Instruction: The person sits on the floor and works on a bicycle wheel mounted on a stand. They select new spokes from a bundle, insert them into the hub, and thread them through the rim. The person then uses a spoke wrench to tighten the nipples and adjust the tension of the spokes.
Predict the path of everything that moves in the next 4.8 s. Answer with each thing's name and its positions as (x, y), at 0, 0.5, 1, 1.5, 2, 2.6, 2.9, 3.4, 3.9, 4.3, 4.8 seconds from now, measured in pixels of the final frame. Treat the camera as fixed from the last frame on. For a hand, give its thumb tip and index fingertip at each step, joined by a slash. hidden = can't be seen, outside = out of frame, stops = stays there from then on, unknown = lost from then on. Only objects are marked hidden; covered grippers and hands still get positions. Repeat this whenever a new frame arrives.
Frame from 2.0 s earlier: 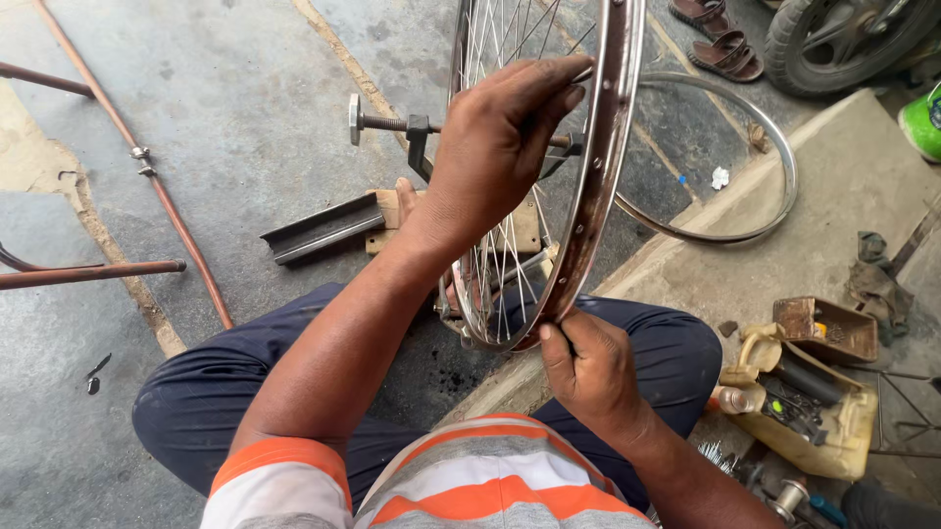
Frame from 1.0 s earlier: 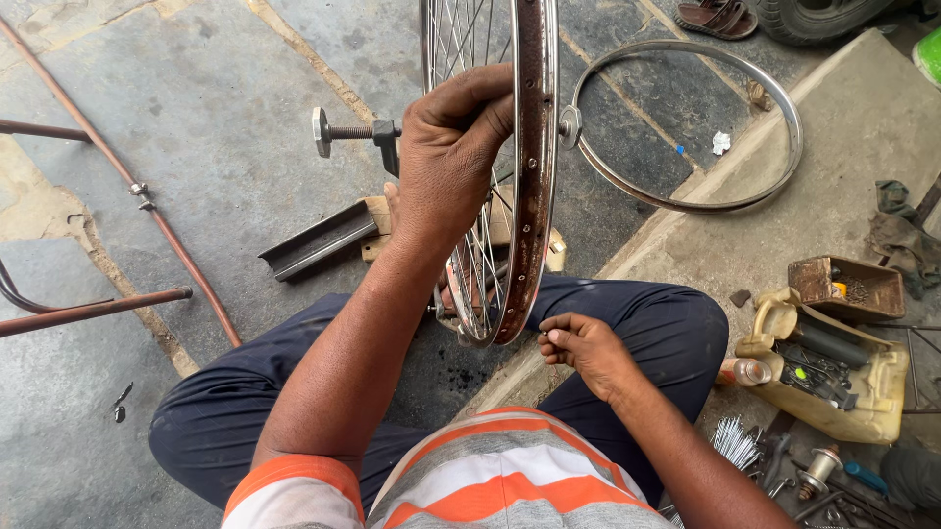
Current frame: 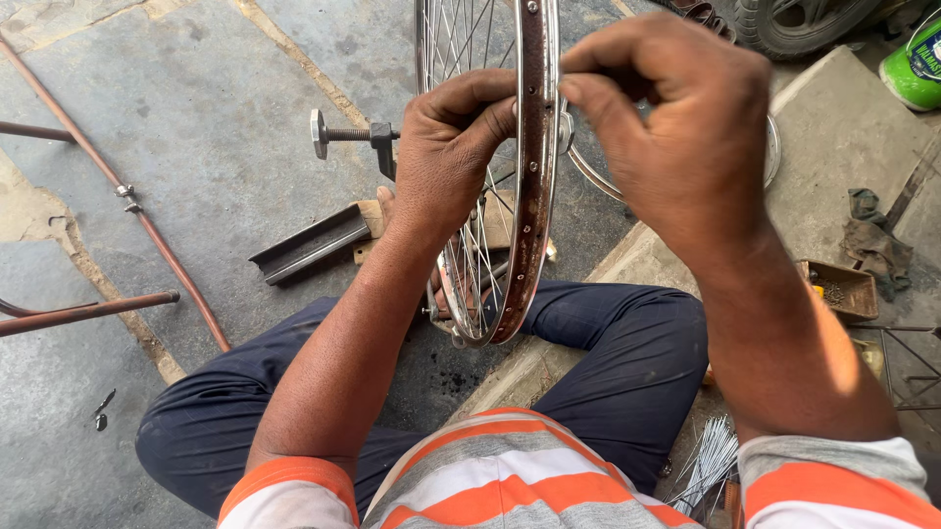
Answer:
spoked bicycle wheel with rusty rim: (493, 140) (480, 139) (478, 136) (483, 132) (486, 120) (467, 105) (474, 111) (479, 109) stops
left hand: (521, 105)/(530, 92) (525, 105)/(532, 89) (527, 106)/(535, 91) (530, 108)/(538, 97) (529, 107)/(540, 101) (531, 92)/(542, 85) (538, 97)/(551, 93) (540, 105)/(551, 94) stops
right hand: (575, 72)/(575, 61) (543, 87)/(551, 78) (538, 93)/(541, 80) (530, 99)/(548, 76) (545, 101)/(558, 82) (554, 101)/(556, 64) (546, 100)/(560, 73) (556, 92)/(561, 64) (547, 103)/(555, 64) (555, 112)/(553, 68) (578, 114)/(560, 75)

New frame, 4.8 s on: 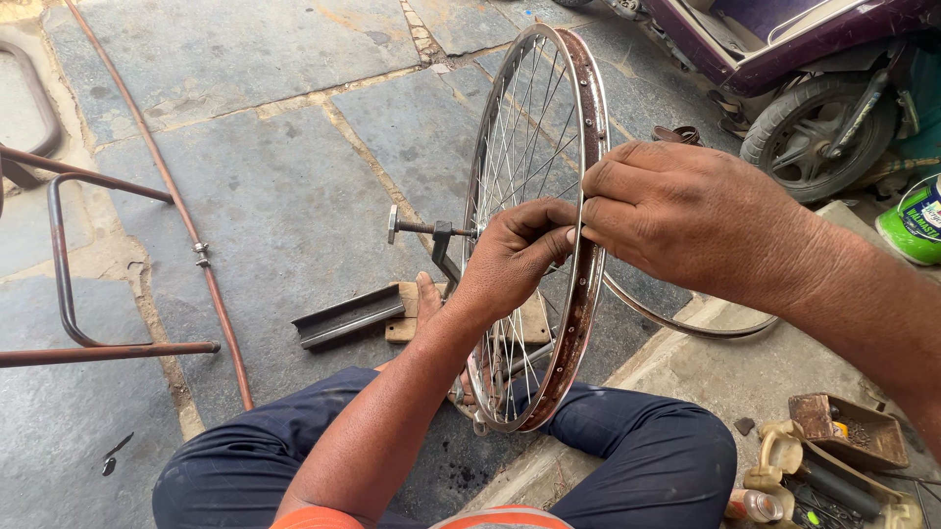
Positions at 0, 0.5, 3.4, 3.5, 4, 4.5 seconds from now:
spoked bicycle wheel with rusty rim: (537, 229) (535, 231) hidden (568, 263) (588, 228) (579, 205)
left hand: (581, 233)/(589, 228) (580, 236)/(587, 231) (490, 371)/(494, 378) (528, 356)/(530, 360) (569, 242)/(571, 233) (543, 221)/(543, 231)

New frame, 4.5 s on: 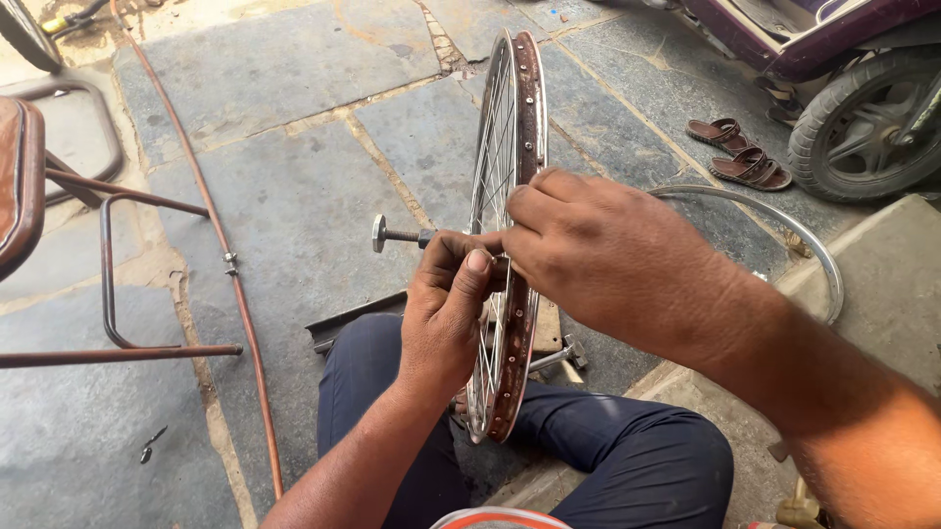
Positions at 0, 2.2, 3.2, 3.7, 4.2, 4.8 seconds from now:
spoked bicycle wheel with rusty rim: (509, 238) hidden hidden (551, 266) (538, 259) (535, 258)
small round metal spoke wrench: hidden outside (699, 496) (577, 292) (536, 269) (511, 261)
right hand: (533, 257)/(525, 241) (693, 527)/outside (687, 492)/(700, 492) (558, 305)/(580, 292) (512, 291)/(539, 271) (500, 285)/(513, 264)

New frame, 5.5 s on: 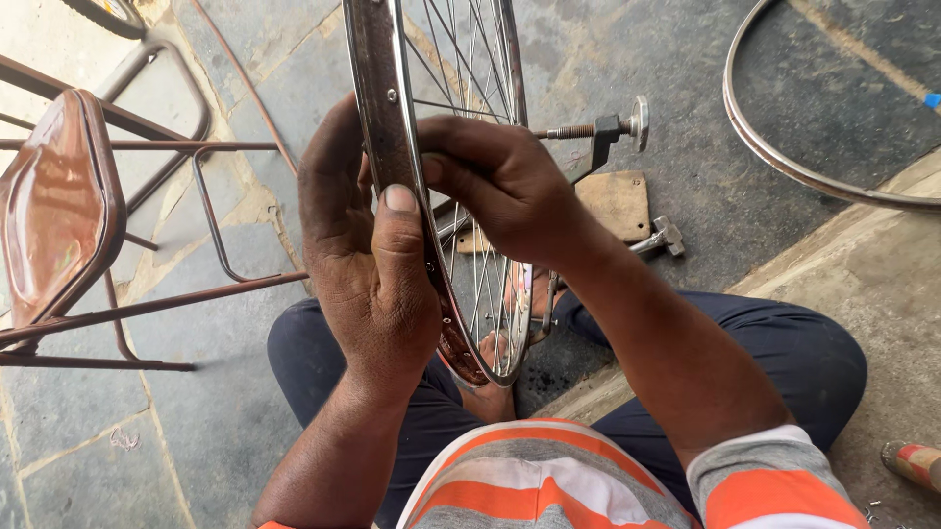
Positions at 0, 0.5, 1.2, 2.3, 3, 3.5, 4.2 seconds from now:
spoked bicycle wheel with rusty rim: (441, 147) (436, 149) (427, 162) (407, 165) (416, 172) stops
left hand: (395, 196)/(352, 122) (385, 205)/(360, 126) (393, 216)/(364, 128) (396, 223)/(352, 139) (408, 228)/(364, 140) (407, 227)/(359, 140) (414, 233)/(355, 147)
right hand: (431, 177)/(403, 154) (397, 228)/(383, 181) (446, 237)/(439, 188) (413, 227)/(413, 166) (451, 258)/(426, 197) (459, 256)/(444, 206) (423, 230)/(427, 174)

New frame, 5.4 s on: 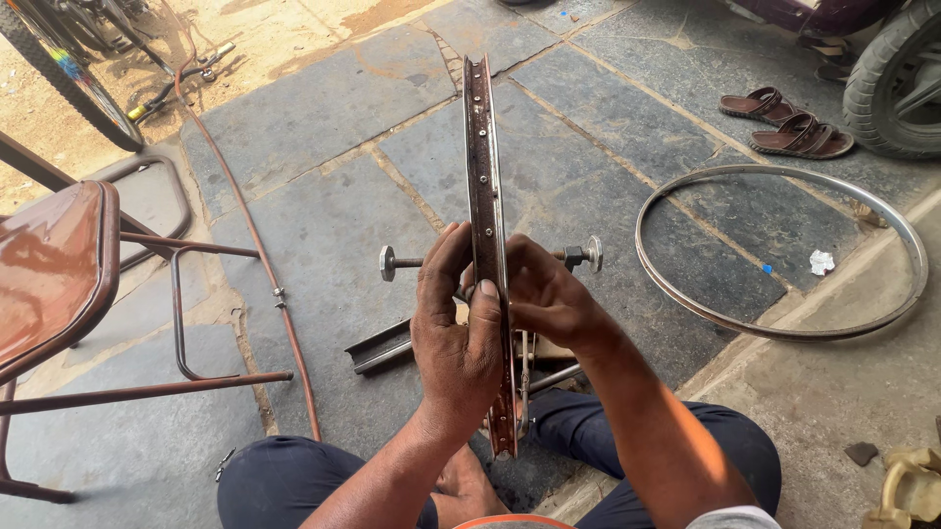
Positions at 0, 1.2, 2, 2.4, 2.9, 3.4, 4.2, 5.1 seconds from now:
spoked bicycle wheel with rusty rim: (490, 257) (492, 261) (484, 249) (488, 253) (486, 257) (481, 253) (477, 257) (462, 251)
left hand: (484, 286)/(462, 231) (482, 294)/(462, 240) (478, 291)/(455, 238) (483, 289)/(459, 236) (479, 293)/(457, 240) (474, 297)/(453, 241) (479, 296)/(457, 240) (472, 299)/(446, 244)
right hand: (498, 315)/(482, 266) (458, 304)/(458, 282) (493, 304)/(475, 267) (481, 321)/(460, 279) (470, 298)/(473, 264) (463, 296)/(469, 285) (470, 289)/(481, 259) (486, 312)/(486, 296)

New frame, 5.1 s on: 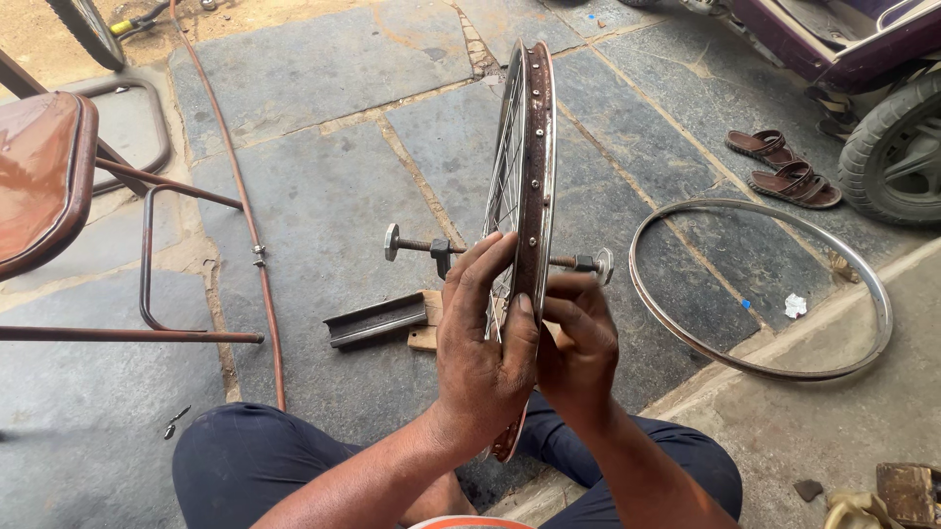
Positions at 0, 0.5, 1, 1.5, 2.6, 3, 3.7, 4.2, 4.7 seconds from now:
spoked bicycle wheel with rusty rim: (520, 253) (530, 252) (534, 349) (557, 353) (562, 362) (565, 364) (565, 363) (556, 347) (571, 362)
small round metal spoke wrench: hidden hidden hidden hidden (497, 420) (503, 424) (505, 414) (501, 423) (468, 425)
left hand: (519, 304)/(507, 243) (495, 457)/(496, 429) (488, 466)/(500, 446) (495, 476)/(500, 452) (497, 427)/(509, 420) (499, 433)/(509, 422) (504, 421)/(504, 406) (505, 433)/(497, 419) (471, 429)/(469, 415)
right hand: (518, 317)/(523, 301) (515, 425)/(512, 404) (484, 426)/(483, 404) (501, 430)/(506, 412) (521, 465)/(518, 438) (512, 505)/(520, 470) (518, 502)/(525, 481) (523, 484)/(536, 456) (518, 496)/(522, 489)

